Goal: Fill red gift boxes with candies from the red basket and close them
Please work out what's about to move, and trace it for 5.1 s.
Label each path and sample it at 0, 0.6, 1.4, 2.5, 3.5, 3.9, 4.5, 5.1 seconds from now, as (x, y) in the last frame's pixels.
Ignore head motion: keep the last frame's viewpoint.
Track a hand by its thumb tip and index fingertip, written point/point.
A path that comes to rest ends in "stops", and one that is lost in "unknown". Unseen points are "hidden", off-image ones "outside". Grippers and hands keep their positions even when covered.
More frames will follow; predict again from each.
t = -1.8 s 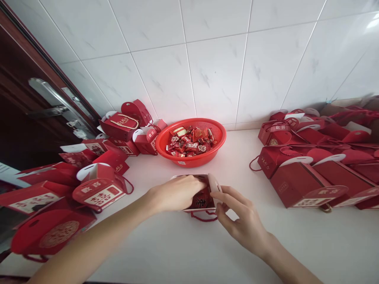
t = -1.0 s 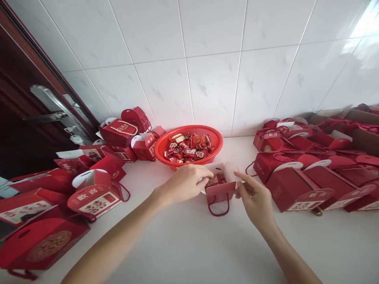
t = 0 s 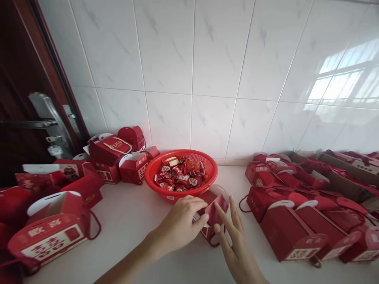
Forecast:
red gift box with cord handles: (213, 215) (212, 220) (213, 221) (216, 234) (214, 238) (215, 238) (215, 231) (214, 223)
left hand: (206, 213)/(208, 218) (213, 234)/(214, 235) (208, 230)/(209, 238) (207, 235)/(213, 243) (209, 229)/(211, 217) (211, 229)/(217, 219) (212, 222)/(209, 214) (210, 213)/(208, 204)
right hand: (216, 227)/(216, 204) (224, 220)/(215, 213) (223, 220)/(214, 214) (220, 222)/(220, 209) (229, 217)/(220, 214) (221, 224)/(215, 222) (229, 211)/(224, 212) (230, 216)/(233, 227)

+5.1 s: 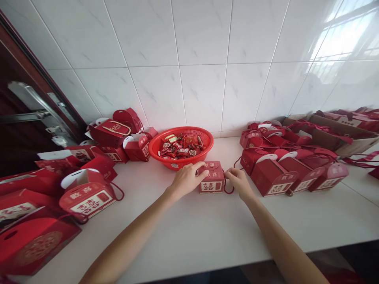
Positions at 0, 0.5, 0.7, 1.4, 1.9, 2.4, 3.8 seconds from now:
red gift box with cord handles: (211, 177) (212, 182) (212, 183) (215, 187) (213, 187) (213, 190) (222, 190)
left hand: (207, 171)/(206, 166) (208, 171)/(207, 165) (206, 173)/(209, 167) (201, 155)/(203, 153) (216, 160)/(220, 153) (213, 168)/(216, 157) (216, 182)/(215, 172)
right hand: (223, 171)/(226, 178) (222, 171)/(222, 171) (218, 176)/(217, 174) (223, 155)/(223, 155) (209, 161)/(209, 158) (211, 167)/(210, 162) (212, 167)/(221, 163)

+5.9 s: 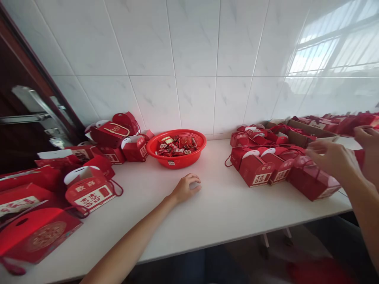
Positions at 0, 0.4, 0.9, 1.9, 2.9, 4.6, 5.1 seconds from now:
red gift box with cord handles: (314, 178) (295, 177) (295, 177) (295, 177) (295, 177) hidden hidden
red gift box with cord handles: (90, 190) (90, 190) (129, 188) (195, 184) (184, 183) stops
left hand: (199, 187)/(200, 185) (187, 180)/(189, 178) unknown
right hand: (303, 150)/(303, 150) (216, 193)/(214, 198) (209, 193)/(209, 199) (192, 166)/(203, 168) (200, 166)/(198, 177) (200, 170)/(204, 181) (200, 170)/(204, 181)

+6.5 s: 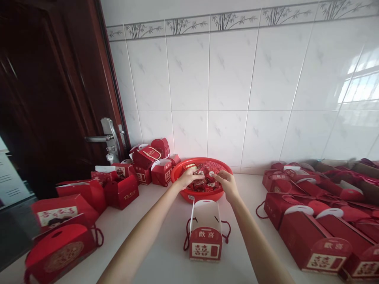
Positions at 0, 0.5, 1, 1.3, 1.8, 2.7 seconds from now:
handful of red wrapped candies: (212, 174) (226, 171) (220, 174) (216, 172) (225, 169) (235, 174)
right hand: (212, 172)/(216, 178) (225, 166)/(226, 172) (218, 173)/(214, 169) (218, 179)/(211, 168) (222, 166)/(220, 168) (237, 167)/(237, 168)

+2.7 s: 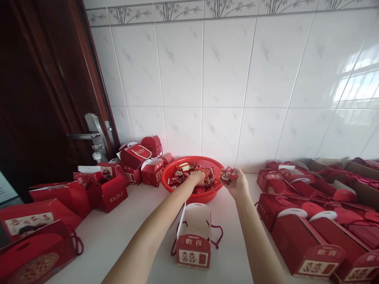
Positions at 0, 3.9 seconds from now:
left hand: (211, 181)/(210, 178) (193, 178)/(192, 175)
right hand: (230, 167)/(230, 168) (222, 165)/(225, 165)

